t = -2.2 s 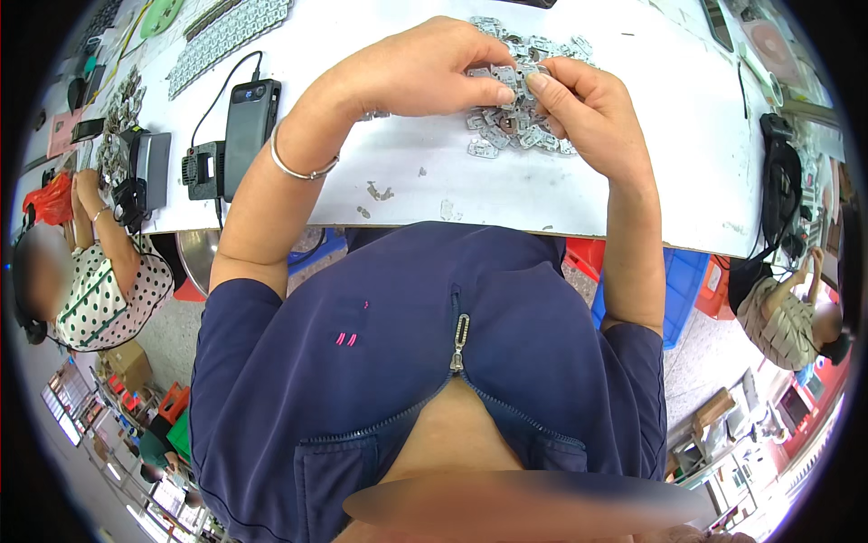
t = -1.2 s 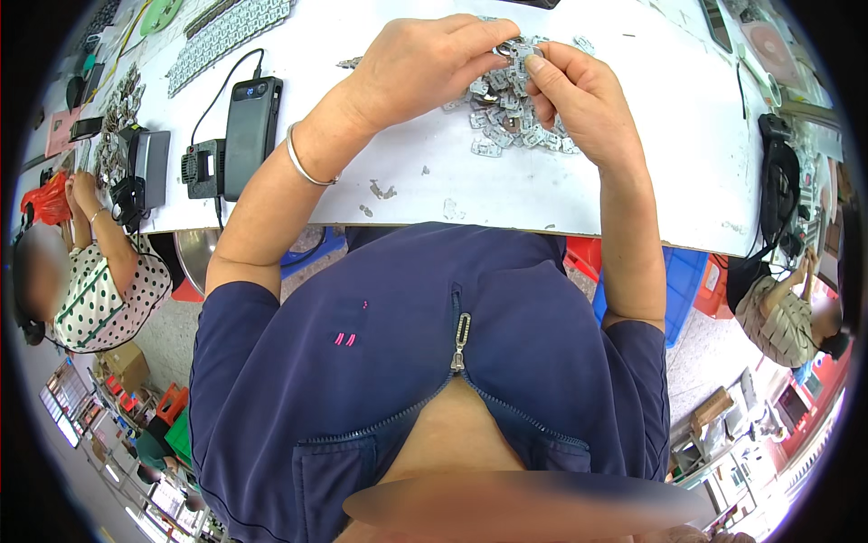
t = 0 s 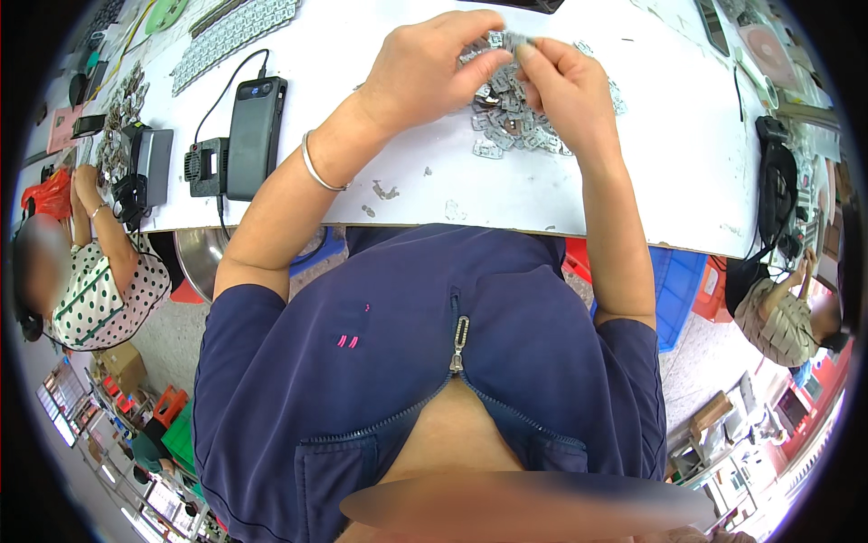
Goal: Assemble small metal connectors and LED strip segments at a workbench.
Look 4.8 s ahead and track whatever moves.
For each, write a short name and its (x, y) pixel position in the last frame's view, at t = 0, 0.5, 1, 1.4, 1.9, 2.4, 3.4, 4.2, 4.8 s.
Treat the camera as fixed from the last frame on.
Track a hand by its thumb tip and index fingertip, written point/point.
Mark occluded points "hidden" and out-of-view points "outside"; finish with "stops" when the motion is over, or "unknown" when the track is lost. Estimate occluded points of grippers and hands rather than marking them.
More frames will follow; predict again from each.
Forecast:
small LED circuit board strip: (502, 42) (504, 87) (517, 78) (533, 58) (520, 48) (501, 27) (505, 87) (503, 88) (513, 45)
left hand: (497, 57)/(504, 37) (506, 107)/(545, 51) (501, 95)/(497, 83) (496, 80)/(492, 84) (499, 52)/(507, 35) (481, 31)/(488, 12) (512, 102)/(540, 57) (498, 92)/(474, 106) (494, 50)/(509, 37)
right hand: (525, 54)/(516, 72) (518, 87)/(508, 94) (526, 75)/(527, 94) (531, 61)/(521, 79) (525, 54)/(525, 75) (507, 28)/(503, 42) (521, 84)/(510, 86) (522, 71)/(515, 97) (518, 49)/(514, 63)

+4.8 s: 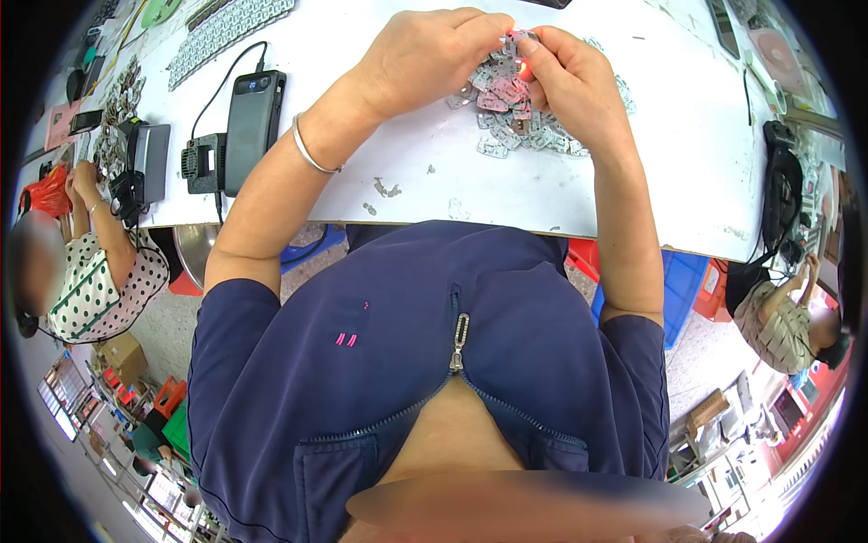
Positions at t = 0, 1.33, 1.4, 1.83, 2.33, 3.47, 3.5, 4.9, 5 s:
small LED circuit board strip: (517, 39) (498, 79) (494, 80) (512, 55) (518, 45) (503, 17) (505, 19) (511, 83) (529, 62)
left hand: (497, 44)/(512, 31) (508, 98)/(535, 45) (504, 104)/(533, 47) (494, 65)/(475, 75) (492, 25)/outside (482, 30)/(490, 6) (485, 32)/(494, 10) (505, 92)/(481, 109) (505, 77)/(497, 85)
right hand: (522, 43)/(517, 58) (513, 76)/(500, 80) (508, 80)/(499, 89) (520, 54)/(533, 80) (518, 44)/(511, 61) (513, 16)/(503, 36) (514, 17)/(503, 36) (527, 69)/(526, 99) (530, 60)/(528, 87)

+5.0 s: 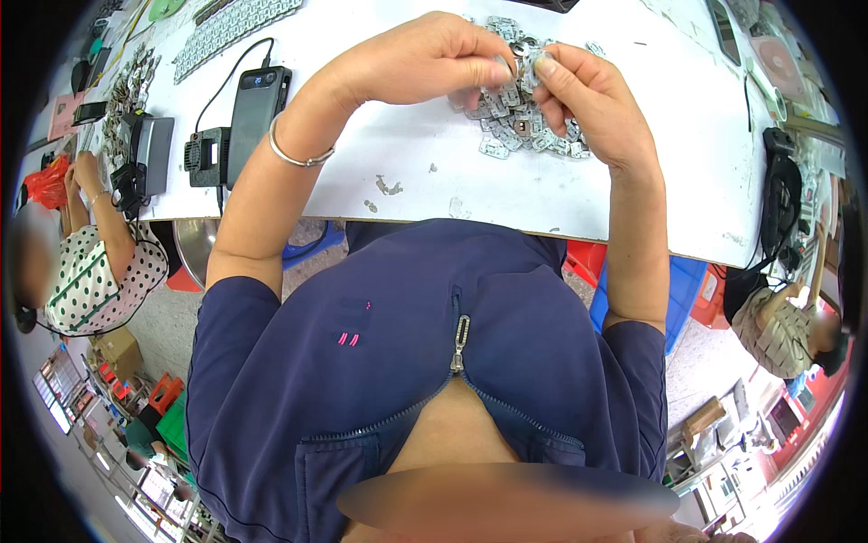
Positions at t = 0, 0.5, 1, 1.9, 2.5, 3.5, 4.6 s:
small LED circuit board strip: (534, 65) (526, 42) (519, 11) (511, 80) (525, 72) (523, 32) (554, 64)
left hand: (511, 80)/(503, 87) (500, 42)/(519, 26) (498, 15)/outside (528, 93)/(556, 48) (520, 84)/(489, 99) (500, 33)/(513, 19) (512, 63)/(516, 56)
right hand: (535, 63)/(533, 90) (531, 45)/(528, 65) (528, 9)/(517, 23) (528, 84)/(520, 87) (535, 70)/(531, 87) (528, 33)/(523, 47) (568, 75)/(560, 73)

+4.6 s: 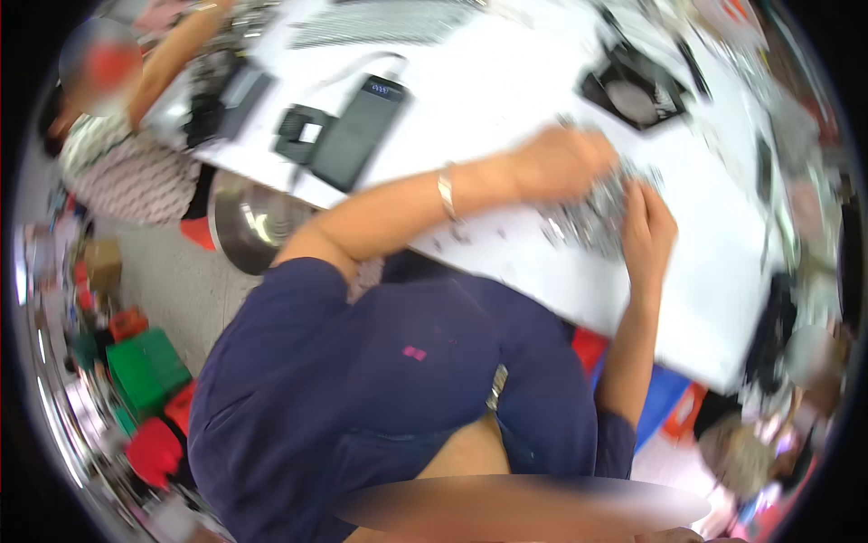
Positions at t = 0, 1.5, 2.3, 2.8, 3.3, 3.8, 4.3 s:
small LED circuit board strip: hidden (568, 200) (577, 188) (612, 191) (624, 185) (623, 182) (619, 162)
left hand: (592, 166)/(597, 160) (554, 197)/(566, 175) (559, 196)/(573, 174) (597, 200)/(600, 184) (602, 181)/(627, 172) (592, 176)/(621, 170) (600, 158)/(623, 147)
right hand: (630, 188)/(624, 184) (578, 221)/(595, 211) (587, 199)/(599, 180) (617, 200)/(612, 192) (629, 192)/(618, 197) (628, 191)/(618, 196) (627, 171)/(619, 176)

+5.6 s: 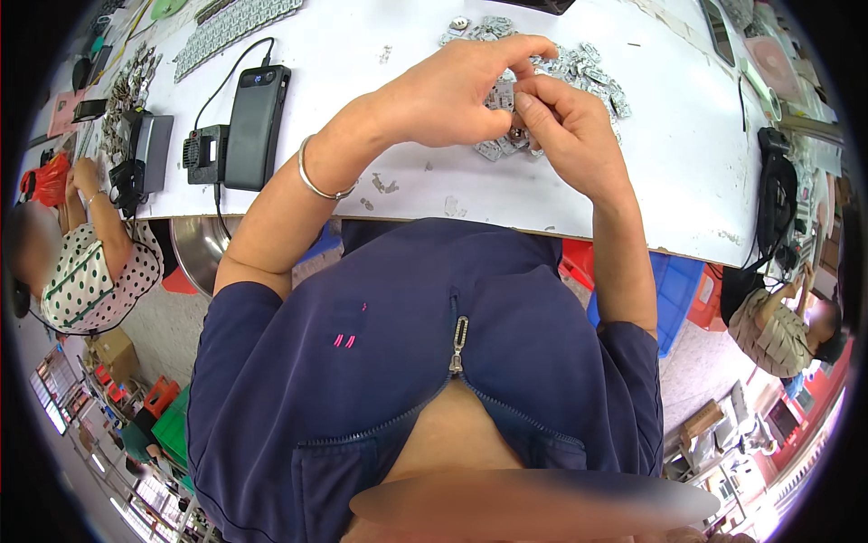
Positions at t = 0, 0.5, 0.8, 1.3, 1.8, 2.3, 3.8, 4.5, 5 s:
small LED circuit board strip: (506, 98) (507, 100) (511, 107) (549, 97) (521, 61) (529, 56) (508, 80) (514, 81) (515, 87)
left hand: (504, 109)/(555, 52) (502, 114)/(558, 55) (511, 128)/(560, 69) (538, 118)/(516, 126) (487, 65)/(506, 41) (499, 67)/(515, 48) (491, 95)/(544, 51) (500, 84)/(524, 55) (505, 87)/(488, 110)
right hand: (525, 96)/(515, 99) (529, 96)/(520, 99) (518, 111)/(519, 118) (553, 104)/(543, 113) (542, 69)/(528, 72) (536, 66)/(523, 71) (525, 87)/(512, 82) (522, 79)/(514, 87) (524, 80)/(510, 91)

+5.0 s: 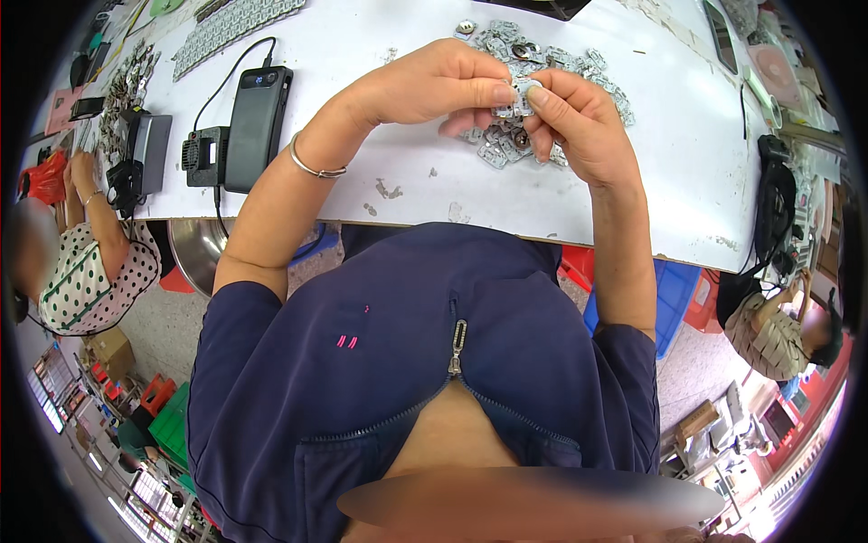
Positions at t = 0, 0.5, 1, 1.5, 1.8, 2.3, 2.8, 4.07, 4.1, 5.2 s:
small LED circuit board strip: (522, 96) (534, 65) (525, 63) (516, 37) (516, 35) (490, 25) outside (507, 61) (511, 62) (514, 29)
left hand: (512, 97)/(494, 119) (499, 62)/(520, 51) (498, 72)/(516, 57) (498, 45)/(500, 28) (504, 51)/(503, 32) (479, 36)/(479, 20) (486, 8)/outside (497, 70)/(556, 25) (502, 67)/(555, 21) (498, 37)/(502, 17)
right hand: (532, 89)/(517, 99) (542, 69)/(530, 73) (533, 68)/(523, 75) (528, 37)/(525, 42) (526, 33)/(520, 36) (499, 17)/(494, 29) outside/(506, 6) (520, 64)/(507, 76) (522, 63)/(509, 76) (523, 26)/(516, 28)

